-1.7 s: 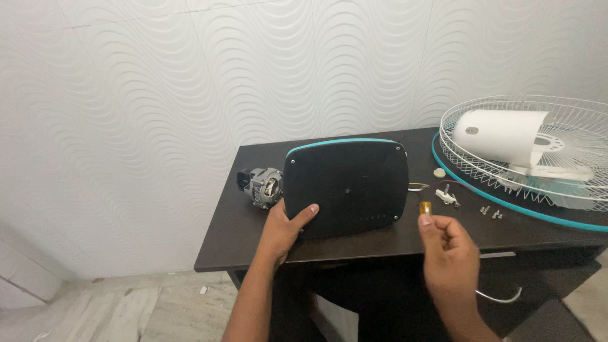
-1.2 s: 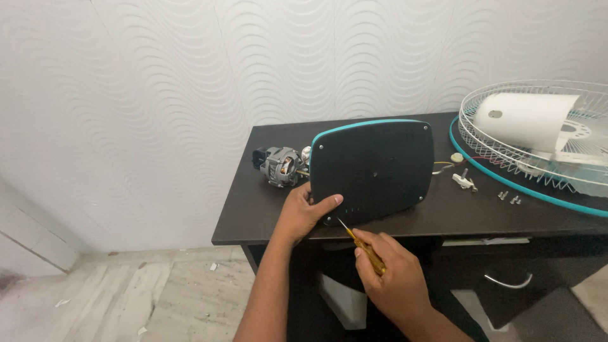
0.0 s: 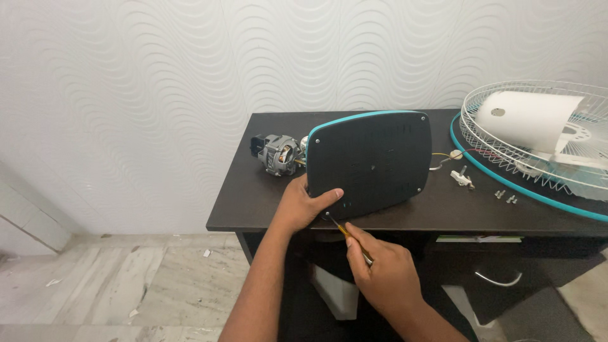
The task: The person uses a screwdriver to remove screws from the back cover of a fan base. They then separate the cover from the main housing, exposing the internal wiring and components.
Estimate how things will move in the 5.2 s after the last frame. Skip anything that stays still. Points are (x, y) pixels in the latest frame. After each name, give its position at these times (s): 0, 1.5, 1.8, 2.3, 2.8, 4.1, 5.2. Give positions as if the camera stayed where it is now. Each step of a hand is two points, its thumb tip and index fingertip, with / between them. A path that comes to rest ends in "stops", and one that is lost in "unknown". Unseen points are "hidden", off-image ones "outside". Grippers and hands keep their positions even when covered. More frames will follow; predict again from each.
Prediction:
black and teal fan base with motor: (370, 165) (366, 161) (363, 161) (366, 162) (365, 159) (360, 157) (357, 145)
yellow-handled screwdriver: (351, 239) (340, 225) (339, 225) (339, 224) (346, 233) (347, 227) (355, 209)
small silver screw: (327, 214) (328, 211) (324, 210) (328, 211) (327, 209) (327, 209) (327, 193)
left hand: (340, 193)/(331, 182) (338, 189)/(330, 181) (335, 190)/(327, 182) (338, 191)/(326, 186) (338, 188)/(329, 178) (335, 188)/(325, 178) (319, 191)/(321, 175)
right hand: (351, 243)/(347, 225) (339, 238)/(341, 228) (345, 229)/(343, 221) (338, 240)/(339, 224) (339, 235)/(341, 220) (340, 228)/(348, 227) (350, 214)/(346, 208)

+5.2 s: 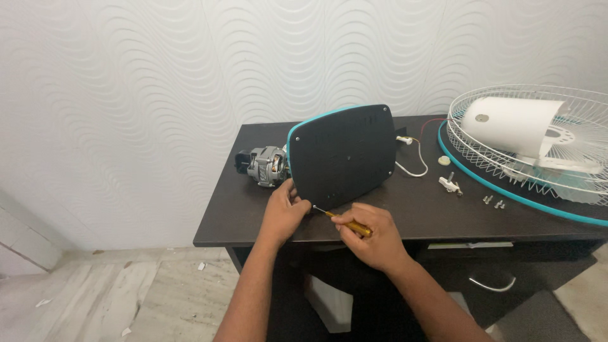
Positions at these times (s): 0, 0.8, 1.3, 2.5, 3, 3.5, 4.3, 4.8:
yellow-handled screwdriver: (343, 220) (336, 225) (335, 223) (349, 206) (339, 182) stops
left hand: (307, 204)/(309, 187) (306, 205)/(309, 184) (308, 205)/(310, 186) (308, 203)/(309, 185) (310, 202)/(312, 190) (313, 194)/(315, 184) (311, 189)/(315, 189) (311, 189)/(316, 187)
right hand: (338, 226)/(334, 220) (329, 228)/(329, 220) (328, 225)/(328, 214) (343, 209)/(341, 200) (316, 207)/(325, 198) (317, 210)/(322, 202) (317, 210)/(324, 208) (318, 208)/(326, 210)

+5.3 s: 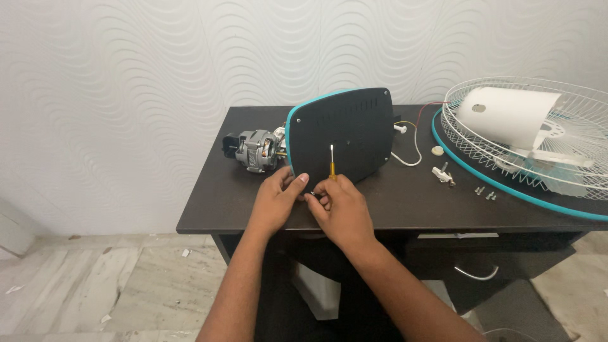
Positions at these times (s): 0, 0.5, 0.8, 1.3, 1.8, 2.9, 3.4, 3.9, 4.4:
yellow-handled screwdriver: (333, 171) (326, 174) (316, 191) (310, 197) (305, 196) (307, 195) (305, 193) (303, 190) (347, 164)
small silver screw: (312, 194) (310, 199) (311, 216) (333, 199) (516, 190) (507, 193) (499, 193) stops
left hand: (305, 174)/(308, 176) (297, 170)/(286, 173) (315, 186)/(317, 184) (310, 184)/(313, 185) (307, 180)/(311, 186) (307, 183)/(310, 188) (305, 181)/(308, 184) (304, 178)/(308, 181) (306, 180)/(304, 180)
right hand: (308, 198)/(317, 192) (312, 201)/(314, 203) (311, 215)/(313, 219) (333, 198)/(332, 202) (515, 196)/(512, 185) (506, 194)/(507, 189) (529, 192)/(529, 193) (356, 171)/(353, 178) (348, 175)/(345, 169)

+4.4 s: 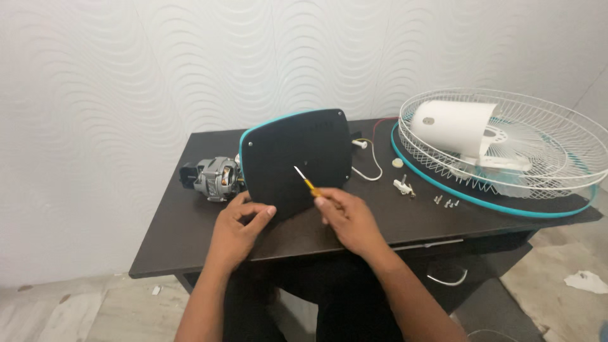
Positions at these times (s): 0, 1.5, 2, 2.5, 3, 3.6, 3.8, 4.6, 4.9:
black and teal fan base with motor: (297, 162) (291, 173) (292, 173) (292, 174) (292, 172) (292, 173) (292, 172) (299, 171) (299, 171)
yellow-handled screwdriver: (313, 189) (368, 203) (370, 202) (365, 198) (367, 197) (369, 193) stops
left hand: (272, 209)/(271, 209) (276, 199)/(262, 181) (276, 200)/(264, 181) (277, 209)/(268, 188) (275, 210)/(265, 188) (276, 211)/(268, 190) (275, 211)/(267, 190) (202, 198)/(176, 177) (232, 199)/(216, 189)
right hand: (315, 200)/(312, 194) (373, 210)/(369, 199) (372, 209)/(366, 194) (370, 196)/(364, 198) (366, 199)/(367, 192) (366, 189)/(371, 189) stops

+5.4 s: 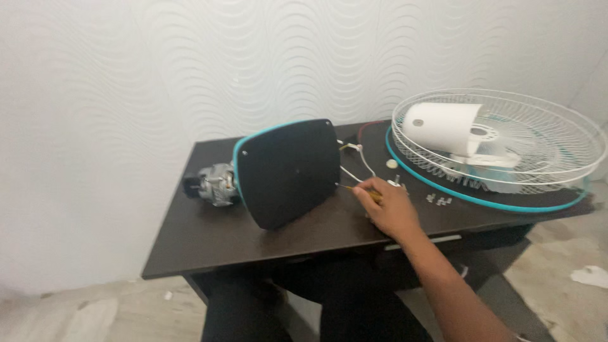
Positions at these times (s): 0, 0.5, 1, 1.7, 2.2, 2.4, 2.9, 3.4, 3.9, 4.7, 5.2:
left hand: (180, 143)/(170, 154) (311, 116)/(284, 107) (304, 154)/(275, 139) (305, 156)/(277, 140) (306, 157)/(277, 142) (306, 155)/(279, 120) (308, 153)/(286, 125) (308, 149)/(289, 114) stops
right hand: (354, 190)/(359, 190) (353, 190)/(356, 190) (353, 194)/(356, 191) (353, 193)/(352, 184) (353, 190)/(359, 185) (354, 191)/(360, 191) (351, 194)/(349, 185) (351, 191)/(352, 182) (350, 191)/(354, 177) (350, 193)/(351, 181) (354, 189)/(359, 184)

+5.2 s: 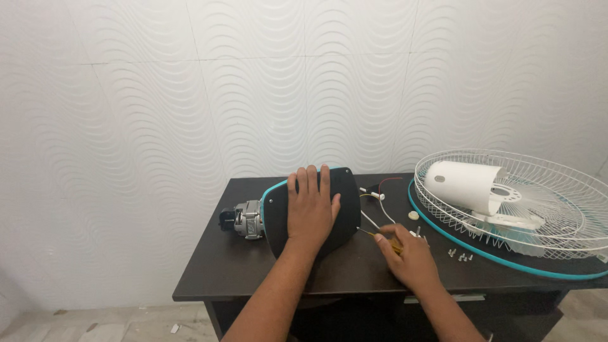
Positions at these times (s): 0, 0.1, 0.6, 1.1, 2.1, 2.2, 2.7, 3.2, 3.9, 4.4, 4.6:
small silver screw: (358, 228) (358, 227) (358, 228) (358, 226) (357, 227) (357, 227) (359, 228) (359, 228) (362, 232) (429, 246) (480, 264)
right hand: (379, 237)/(384, 233) (380, 237)/(384, 238) (379, 238)/(379, 232) (388, 230)/(389, 226) (353, 231)/(365, 228) (353, 231)/(366, 230) (358, 233)/(363, 230) (359, 233)/(362, 227) (364, 232)/(367, 225) (429, 252)/(433, 251) (479, 266)/(487, 266)

